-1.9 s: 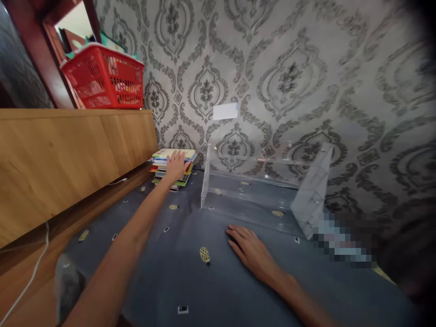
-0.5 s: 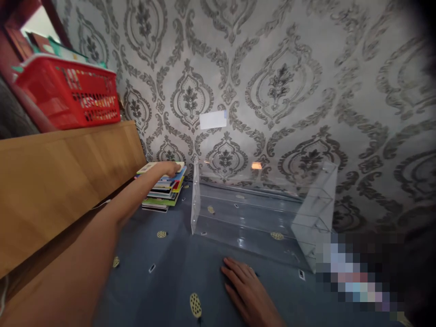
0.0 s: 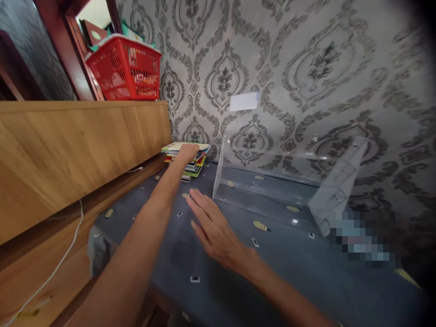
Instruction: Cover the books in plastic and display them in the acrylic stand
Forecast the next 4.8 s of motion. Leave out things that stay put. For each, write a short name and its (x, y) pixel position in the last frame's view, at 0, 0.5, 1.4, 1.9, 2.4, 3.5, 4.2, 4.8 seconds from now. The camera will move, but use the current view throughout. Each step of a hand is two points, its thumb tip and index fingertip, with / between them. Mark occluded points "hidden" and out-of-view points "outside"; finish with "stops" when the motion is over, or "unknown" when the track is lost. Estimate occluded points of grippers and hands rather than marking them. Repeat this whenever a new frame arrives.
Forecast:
cream and green paperback book: (184, 147) (179, 152) (203, 238) (200, 236) (203, 238) (268, 295) (272, 293) (266, 264)
left hand: (199, 157)/(198, 151) (191, 156)/(193, 155) (222, 270)/(218, 264) (246, 224)/(250, 227) (229, 241)/(230, 229) (255, 226)/(256, 226) (246, 223)/(254, 226) (232, 215)/(242, 212)
right hand: (196, 223)/(183, 200) (186, 228)/(169, 207) (255, 243)/(247, 235) outside/(147, 310) (215, 252)/(210, 230) (280, 265)/(278, 280) (251, 252)/(240, 241) (242, 231)/(231, 225)

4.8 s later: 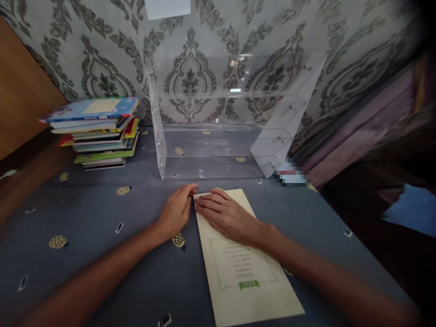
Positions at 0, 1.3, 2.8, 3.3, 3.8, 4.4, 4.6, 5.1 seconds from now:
cream and green paperback book: (238, 250) (239, 256) (256, 249) (263, 252) (262, 251) (263, 249) (265, 250) (274, 255)
left hand: (189, 198)/(199, 189) (210, 221)/(212, 204) (232, 214)/(229, 199) (234, 215)/(231, 197) (234, 215)/(232, 198) (240, 212)/(239, 202) stops
right hand: (204, 214)/(191, 210) (238, 211)/(225, 202) (262, 211)/(248, 203) (247, 211)/(235, 201) (280, 207)/(265, 200) (285, 214)/(268, 204) (298, 232)/(278, 218) (347, 316)/(323, 290)

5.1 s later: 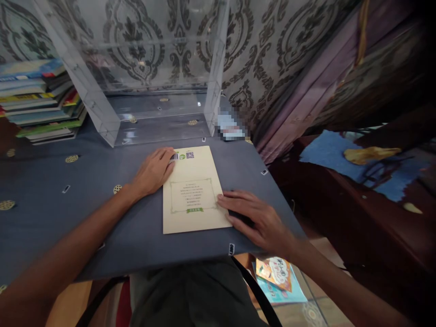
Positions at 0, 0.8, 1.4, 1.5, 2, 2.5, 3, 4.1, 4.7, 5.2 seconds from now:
left hand: (174, 162)/(177, 156) (168, 159)/(174, 152) (168, 160)/(174, 152) (167, 160)/(173, 153) (168, 159)/(172, 152) (161, 159)/(170, 156) (157, 160)/(170, 153) (162, 168)/(171, 158) stops
right hand: (229, 216)/(215, 202) (211, 231)/(191, 222) (181, 251)/(165, 241) (189, 248)/(173, 239) (234, 237)/(215, 225) (223, 215)/(209, 212) (173, 178)/(164, 169) (217, 150)/(213, 153) (226, 158)/(219, 152) (216, 147)/(213, 150)

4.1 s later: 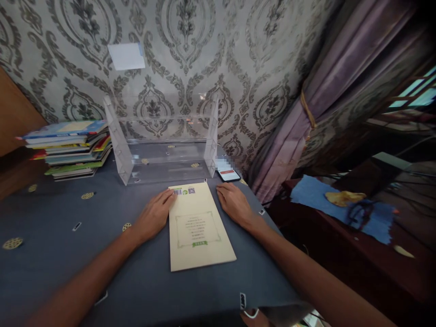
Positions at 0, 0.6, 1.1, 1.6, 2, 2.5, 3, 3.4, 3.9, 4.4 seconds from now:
cream and green paperback book: (197, 223) (195, 224) (196, 225) (196, 226) (197, 224) (196, 225) (198, 237) (199, 252) (183, 248) (185, 249)
left hand: (169, 205)/(177, 196) (169, 205)/(178, 197) (169, 204)/(178, 196) (170, 204)/(178, 196) (169, 204)/(178, 196) (169, 204)/(178, 196) (168, 220)/(180, 206) (170, 232)/(182, 215) (183, 221)/(182, 206) (201, 216)/(212, 210)
right hand: (217, 191)/(214, 193) (226, 198)/(219, 193) (216, 188)/(214, 190) (255, 195)/(259, 211) (245, 188)/(242, 189) (199, 198)/(195, 188) (203, 208)/(198, 194) (205, 218)/(199, 203) (209, 217)/(202, 206) (220, 221)/(207, 207)

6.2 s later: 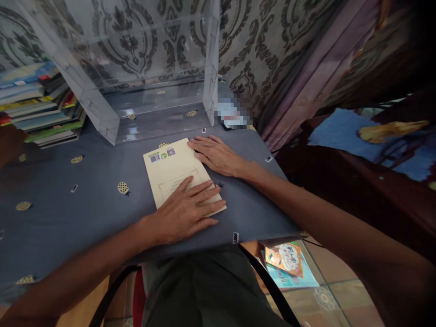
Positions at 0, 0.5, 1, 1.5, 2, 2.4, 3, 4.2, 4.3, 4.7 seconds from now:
cream and green paperback book: (178, 180) (183, 193) (186, 229) (172, 235) (158, 158) (173, 177) (180, 179) stops
left hand: (217, 223)/(225, 205) (218, 248)/(227, 221) (220, 289)/(233, 273) (183, 313)/(196, 271) (133, 99)/(123, 110) (170, 127)/(164, 141) (148, 144)/(158, 143) (163, 148)/(171, 147) (172, 148)/(182, 147) (176, 147)/(188, 145)
right hand: (196, 154)/(186, 145) (210, 183)/(196, 171) (222, 233)/(202, 214) (204, 201)/(186, 189) (183, 185)/(183, 186) (189, 187)/(190, 187) (203, 174)/(214, 184) (194, 146)/(183, 141) (195, 145)/(182, 140) (197, 145)/(183, 138)

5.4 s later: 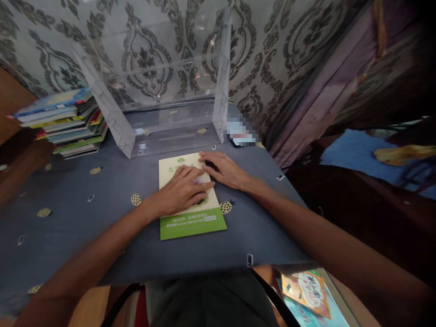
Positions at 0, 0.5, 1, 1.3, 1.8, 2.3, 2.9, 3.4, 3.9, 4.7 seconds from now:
left hand: (206, 195)/(215, 186) (212, 233)/(226, 226) (209, 238)/(220, 232) (210, 238)/(220, 232) (199, 245)/(211, 236) (183, 254)/(191, 241) (180, 226)/(189, 220) (172, 176)/(179, 170) (168, 173)/(175, 165) (162, 173)/(165, 165)
right hand: (204, 167)/(197, 162) (202, 170)/(196, 160) (219, 222)/(204, 196) (218, 222)/(203, 197) (223, 228)/(204, 215) (230, 232)/(206, 224) (199, 206)/(185, 192) (194, 168)/(189, 157) (195, 180)/(192, 156) (212, 200)/(196, 160)

